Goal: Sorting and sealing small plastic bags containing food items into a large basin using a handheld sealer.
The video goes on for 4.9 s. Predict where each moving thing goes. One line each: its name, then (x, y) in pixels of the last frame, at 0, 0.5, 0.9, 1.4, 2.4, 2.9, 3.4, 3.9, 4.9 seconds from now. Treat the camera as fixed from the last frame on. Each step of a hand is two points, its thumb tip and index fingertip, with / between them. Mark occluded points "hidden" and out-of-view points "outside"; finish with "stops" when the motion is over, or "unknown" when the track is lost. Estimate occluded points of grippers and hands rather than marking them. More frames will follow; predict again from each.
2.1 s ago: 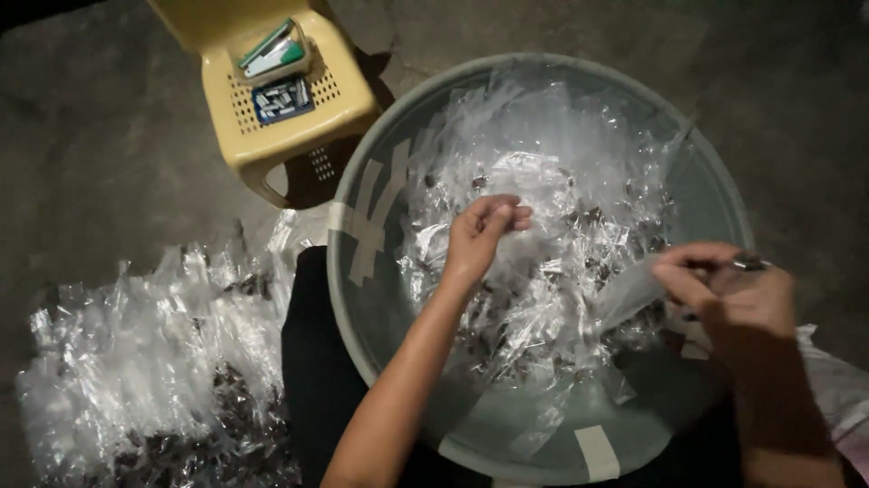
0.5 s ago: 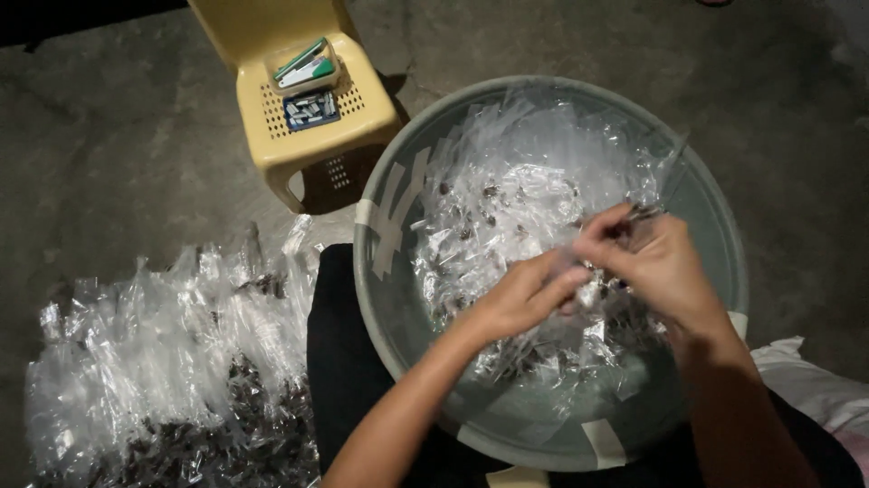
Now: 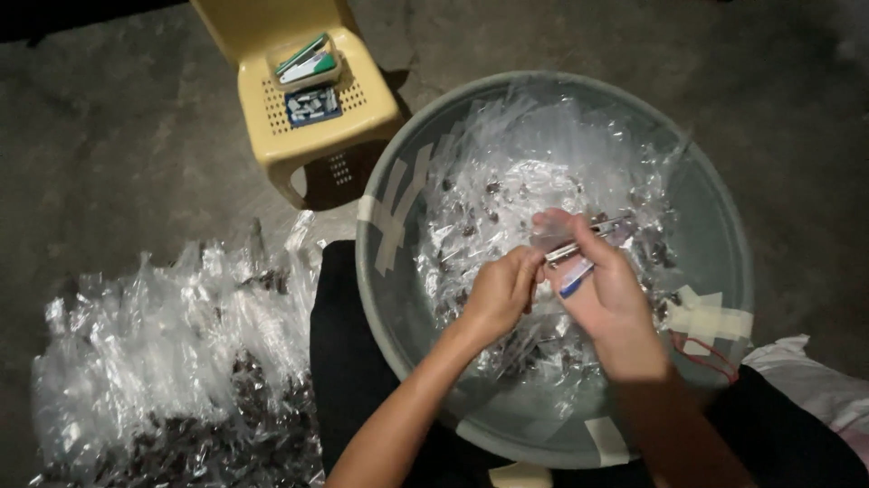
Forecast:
blue and metal stapler: (587, 253) (624, 225) (633, 311) (624, 286) (628, 231) (629, 233) (626, 247) (735, 264) (686, 259)
bunch of small clear filled bags: (540, 268) (535, 304) (157, 365) hidden hidden hidden hidden hidden hidden
bunch of small clear filled bags: hidden hidden hidden hidden (564, 268) (559, 273) (557, 277) (630, 300) (594, 285)
left hand: (541, 255)/(543, 283) (485, 339)/(488, 348) (141, 370)/(115, 372) (339, 231)/(336, 217) (571, 243)/(562, 228) (556, 249)/(543, 222) (552, 241)/(558, 243) (589, 349)/(583, 351) (552, 214)/(559, 216)
right hand: (585, 213)/(554, 216) (627, 178)/(609, 221) (594, 290)/(598, 305) (597, 271)/(605, 272) (588, 210)/(589, 206) (585, 225)/(582, 207) (579, 248)/(576, 217) (683, 247)/(689, 249) (634, 259)/(627, 247)

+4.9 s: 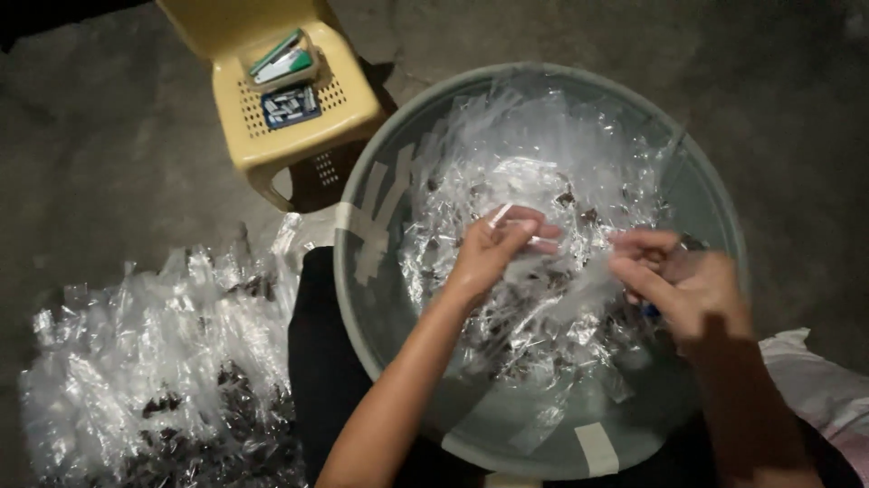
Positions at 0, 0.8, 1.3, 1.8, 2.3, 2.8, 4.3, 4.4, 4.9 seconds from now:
blue and metal stapler: (672, 271) (633, 245) (619, 232) (578, 255) (603, 226) (605, 272) (585, 258) (637, 269) (730, 261)
bunch of small clear filled bags: (577, 298) (554, 289) (557, 286) (531, 282) (547, 302) (538, 296) hidden hidden hidden
left hand: (533, 222)/(542, 223) (537, 267)/(556, 254) (551, 275)/(563, 293) (523, 260)/(530, 292) (534, 319)/(537, 343) (515, 316)/(522, 332) (447, 249)/(446, 227) (486, 242)/(486, 228) (518, 223)/(514, 225)
right hand: (618, 271)/(610, 258) (571, 255)/(562, 223) (552, 234)/(559, 239) (575, 209)/(535, 211) (604, 170)/(585, 229) (572, 236)/(576, 250) (546, 247)/(555, 238) (598, 254)/(599, 254) (672, 255)/(678, 264)

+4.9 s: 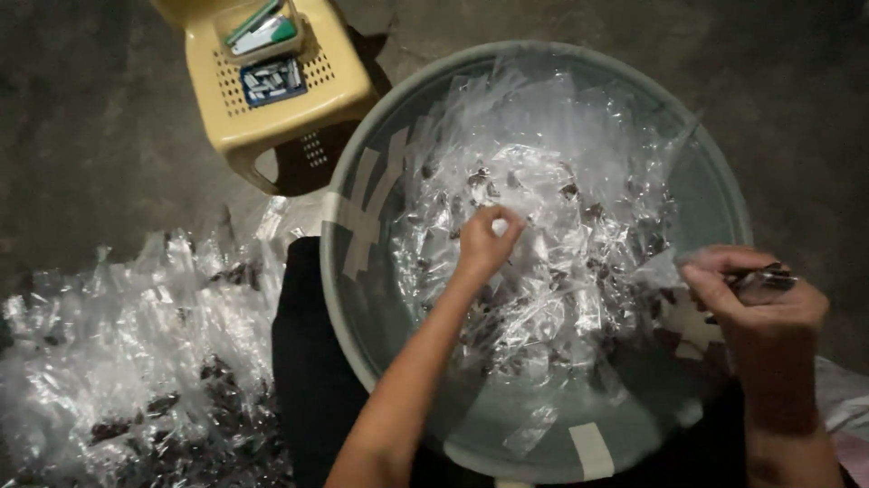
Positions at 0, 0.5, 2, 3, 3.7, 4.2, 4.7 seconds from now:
blue and metal stapler: (754, 282) (732, 286) (664, 270) (764, 296) (711, 294) (706, 292) (697, 292)
bunch of small clear filled bags: (652, 274) (597, 300) (566, 287) (630, 293) (611, 294) (604, 302) (597, 301)
left hand: (520, 221)/(516, 223) (546, 244)/(528, 237) (541, 309)/(571, 261) (437, 239)/(435, 237) (445, 231)/(446, 234) (440, 217)/(437, 210) (460, 206)/(469, 205)
right hand: (689, 270)/(695, 281) (646, 265)/(647, 260) (600, 266)/(589, 221) (699, 287)/(698, 282) (659, 284)/(658, 282) (656, 289)/(653, 292) (645, 288)/(641, 291)

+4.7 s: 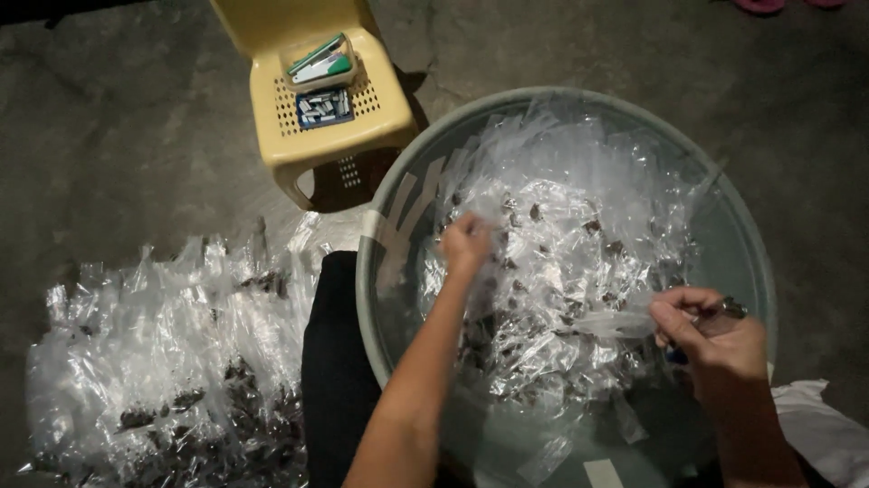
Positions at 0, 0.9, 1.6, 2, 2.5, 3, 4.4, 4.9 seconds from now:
blue and metal stapler: (709, 320) (679, 320) (676, 319) (673, 305) (602, 299) (661, 275) (775, 361) (790, 351)
bunch of small clear filled bags: (611, 324) (576, 331) (572, 350) (587, 353) (551, 317) (502, 352) hidden hidden
bunch of small clear filled bags: hidden hidden hidden hidden hidden hidden (673, 355) (680, 339)
left hand: (482, 228)/(490, 228) (563, 298)/(573, 293) (550, 352)/(572, 312) (593, 338)/(583, 378) (543, 312)/(545, 339) (456, 386)/(458, 392) (546, 287)/(514, 274) (556, 256)/(550, 282)
right hand: (659, 314)/(654, 316) (618, 307)/(620, 283) (611, 317)/(609, 307) (585, 303)/(599, 292) (602, 262)/(565, 256) (659, 226)/(642, 261) (713, 347)/(716, 333) (728, 331)/(722, 337)

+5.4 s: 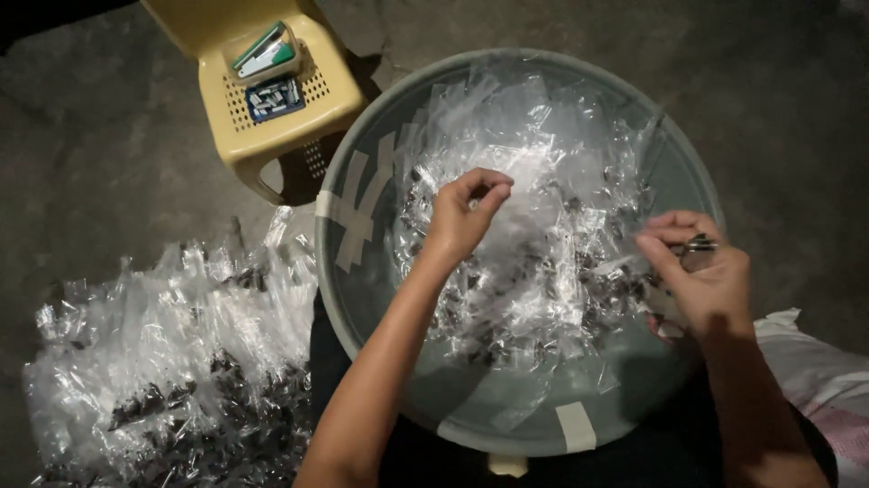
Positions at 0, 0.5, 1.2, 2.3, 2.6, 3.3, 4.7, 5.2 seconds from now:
blue and metal stapler: (690, 251) (661, 279) (642, 276) (720, 267) (667, 246) (640, 247) (650, 227) (597, 291)
bunch of small clear filled bags: (611, 267) (570, 270) (558, 291) (616, 286) (572, 244) (541, 274) (377, 296) (162, 342)
left hand: (508, 189)/(511, 187) (549, 242)/(534, 223) (567, 298)/(554, 222) (515, 167)/(514, 166) (549, 208)/(539, 178) (529, 257)/(544, 233) (346, 340)/(357, 352) (186, 350)/(145, 333)
right hand: (646, 245)/(642, 242) (603, 263)/(604, 240) (587, 280)/(584, 274) (654, 259)/(659, 250) (608, 233)/(614, 183) (574, 252)/(566, 223) (643, 177)/(627, 216) (574, 299)/(582, 298)

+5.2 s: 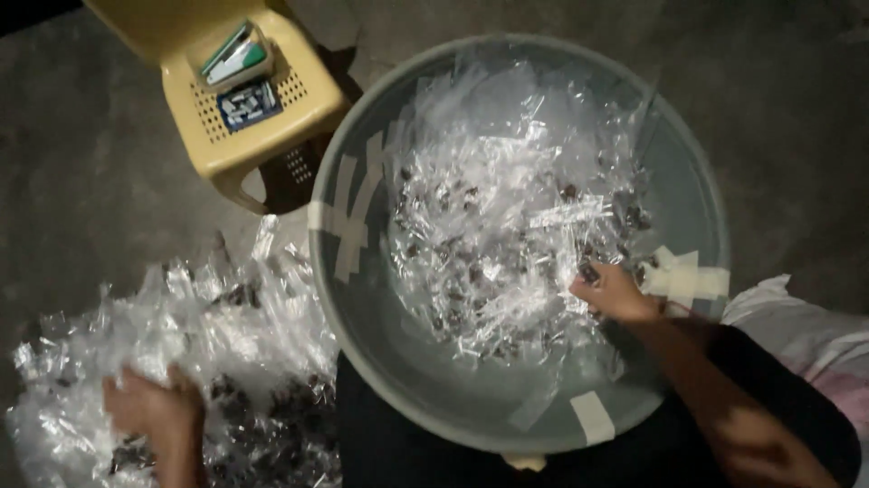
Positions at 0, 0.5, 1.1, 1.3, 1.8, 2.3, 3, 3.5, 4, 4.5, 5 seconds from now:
blue and metal stapler: (595, 277) (673, 239) (665, 238) (658, 239) (651, 240) (691, 225) (706, 240) (750, 249) (595, 265) (601, 294) (629, 260)
bunch of small clear filled bags: hidden (593, 241) (583, 242) (566, 260) (550, 279) (576, 259) (610, 278) (629, 232) (528, 302) (510, 324) (522, 321)
left hand: (178, 378)/(132, 365) (494, 199)/(476, 183) (531, 177)/(508, 166) (554, 215)/(528, 192) (550, 242)/(542, 228) (551, 272)/(552, 255) (618, 308)/(611, 322) (446, 223)/(444, 208) (518, 247)/(528, 235) (492, 231)/(488, 218) (531, 320)/(544, 262)
right hand: (572, 286)/(580, 284) (629, 232)/(627, 221) (616, 229)/(617, 213) (601, 235)/(600, 189) (591, 227)/(594, 221) (624, 217)/(632, 206) (636, 250)/(641, 238) (679, 245)/(683, 242) (562, 277)/(565, 272) (548, 314)/(548, 301) (556, 280)/(559, 270)

